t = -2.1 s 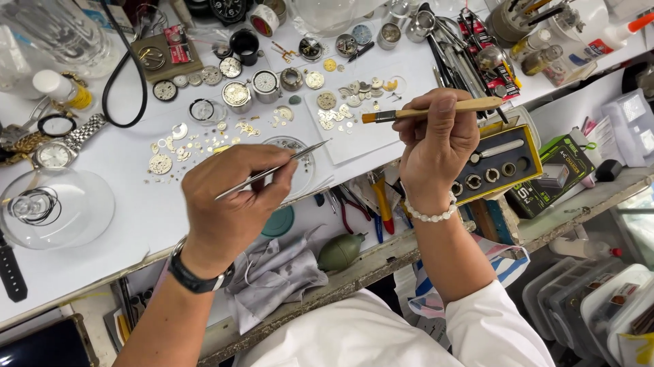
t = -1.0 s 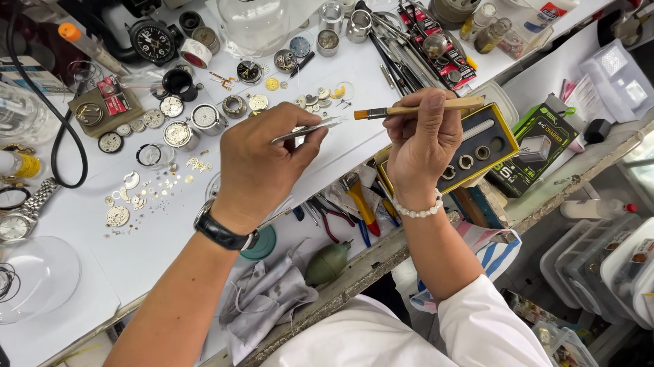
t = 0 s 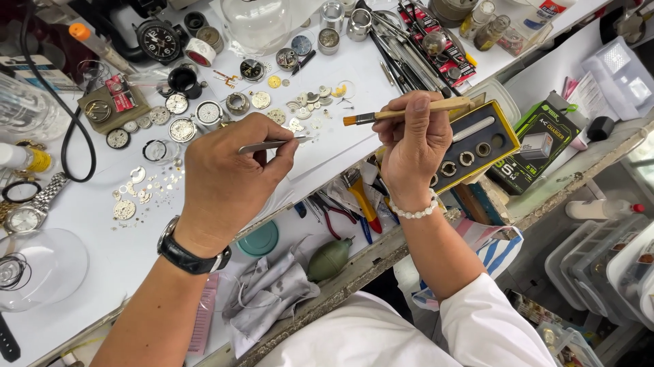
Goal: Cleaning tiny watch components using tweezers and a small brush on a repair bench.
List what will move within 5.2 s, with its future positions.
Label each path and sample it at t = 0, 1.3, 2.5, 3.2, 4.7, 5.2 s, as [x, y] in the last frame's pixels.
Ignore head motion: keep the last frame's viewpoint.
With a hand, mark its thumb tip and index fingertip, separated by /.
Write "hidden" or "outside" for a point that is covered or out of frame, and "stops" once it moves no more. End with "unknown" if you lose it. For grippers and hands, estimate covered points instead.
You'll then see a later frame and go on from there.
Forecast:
metal tweezers: [274, 145] [194, 239] [180, 248] [190, 244] [160, 265] [140, 281]
small wooden-handled brush: [407, 111] [285, 159] [250, 182] [261, 184] [247, 182] [237, 191]
left hand: [289, 141]/[286, 145] [210, 230]/[199, 228] [196, 233]/[185, 235] [205, 231]/[193, 229] [178, 252]/[158, 252] [160, 262]/[137, 265]
right hand: [425, 101]/[398, 108] [273, 158]/[273, 150] [237, 181]/[252, 194] [247, 188]/[258, 192] [232, 187]/[234, 196] [224, 198]/[224, 197]

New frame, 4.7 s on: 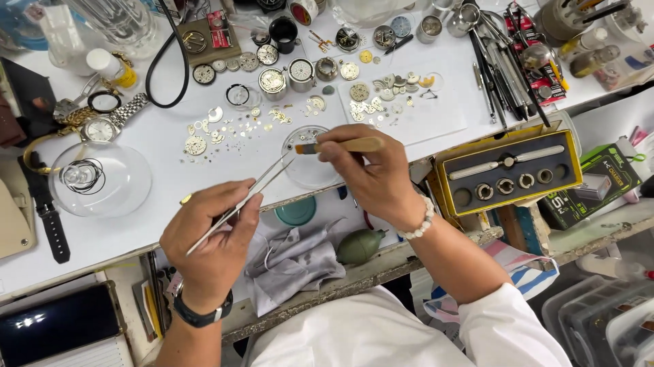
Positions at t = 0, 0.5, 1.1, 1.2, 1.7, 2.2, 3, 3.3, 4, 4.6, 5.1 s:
metal tweezers: [240, 205] [222, 215] [247, 187] [251, 180] [263, 177] [263, 178] [263, 175] [256, 180] [256, 181] [259, 191] [258, 192]
small wooden-handled brush: [339, 146] [328, 151] [378, 127] [378, 127] [377, 130] [377, 130] [379, 131] [377, 131] [375, 131] [350, 141] [336, 149]
left hand: [258, 197]/[242, 192] [242, 201]/[223, 199] [265, 182]/[253, 174] [267, 175]/[256, 168] [277, 170]/[269, 167] [279, 170]/[268, 168] [276, 165]/[267, 166] [269, 169]/[261, 170] [270, 169]/[262, 170] [277, 180]/[268, 180] [278, 179]/[269, 179]
right hand: [326, 147]/[321, 157] [315, 156]/[313, 154] [369, 121]/[359, 125] [369, 122]/[360, 127] [370, 123]/[359, 129] [372, 119]/[361, 125] [373, 118]/[361, 124] [371, 119]/[360, 124] [369, 120]/[355, 127] [339, 134]/[332, 149] [320, 148]/[328, 156]

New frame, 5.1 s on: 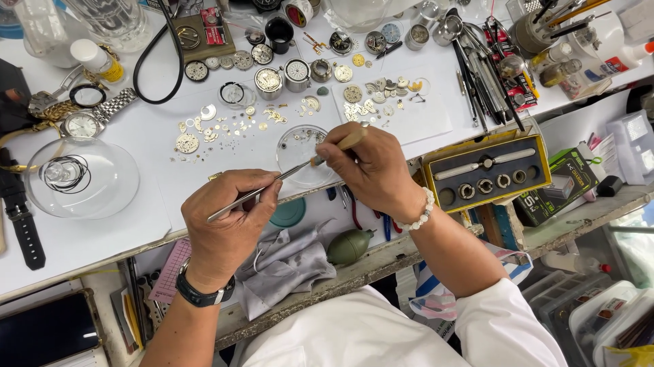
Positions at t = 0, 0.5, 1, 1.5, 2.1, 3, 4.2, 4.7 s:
metal tweezers: [259, 191] [265, 182] [385, 99] [276, 170] [261, 183] [260, 168] [337, 103] [224, 181]
small wooden-handled brush: [337, 148] [399, 130] [385, 188] [394, 144] [337, 144] [370, 177] [391, 176] [339, 135]
left hand: [278, 178]/[270, 177] [282, 172]/[276, 169] [401, 100]/[398, 99] [296, 162]/[291, 159] [279, 176]/[273, 171] [282, 161]/[279, 159] [359, 107]/[349, 93] [243, 171]/[227, 171]
right hand: [322, 147]/[328, 155] [404, 124]/[387, 124] [381, 191]/[366, 180] [393, 141]/[382, 146] [327, 142]/[324, 150] [370, 179]/[363, 196] [395, 176]/[371, 170] [327, 131]/[321, 129]

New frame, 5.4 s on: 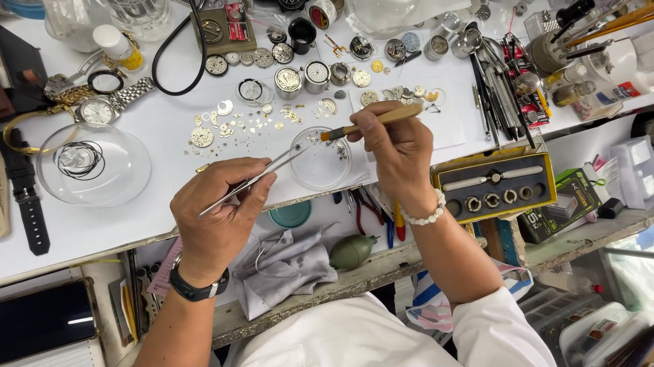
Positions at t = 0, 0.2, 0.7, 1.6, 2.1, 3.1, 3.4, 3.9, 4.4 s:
metal tweezers: [252, 180] [256, 176] [263, 170] [261, 173] [266, 185] [326, 206] [330, 207] [398, 117] [407, 110]
small wooden-handled brush: [371, 122] [382, 124] [382, 127] [383, 130] [358, 145] [360, 143] [386, 141] [403, 185] [408, 184]
left hand: [269, 172]/[261, 168] [273, 167]/[265, 163] [277, 161]/[272, 159] [275, 166]/[268, 165] [282, 179]/[275, 176] [309, 214]/[312, 225] [315, 212]/[321, 221] [417, 127]/[418, 119] [422, 119]/[419, 112]
right hand: [363, 115]/[351, 120] [382, 114]/[365, 119] [381, 118]/[364, 121] [384, 122]/[367, 125] [342, 143]/[346, 146] [346, 140]/[347, 143] [377, 137]/[369, 140] [394, 184]/[400, 181] [395, 184]/[415, 180]

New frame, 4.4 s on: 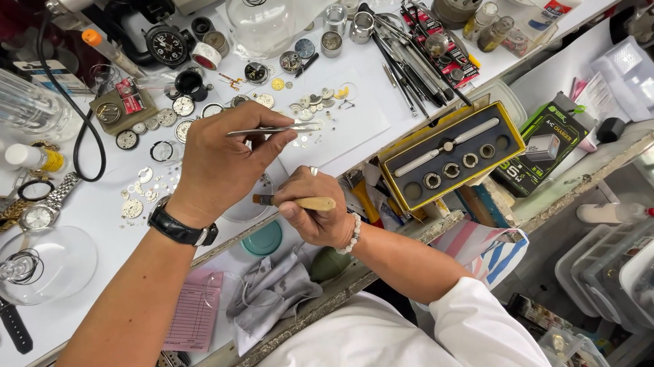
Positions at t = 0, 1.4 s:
metal tweezers: [273, 131] [181, 226]
small wooden-handled brush: [294, 202] [280, 162]
left hand: [294, 133]/[286, 128] [193, 216]/[183, 215]
right hand: [287, 203]/[293, 198] [275, 158]/[264, 158]

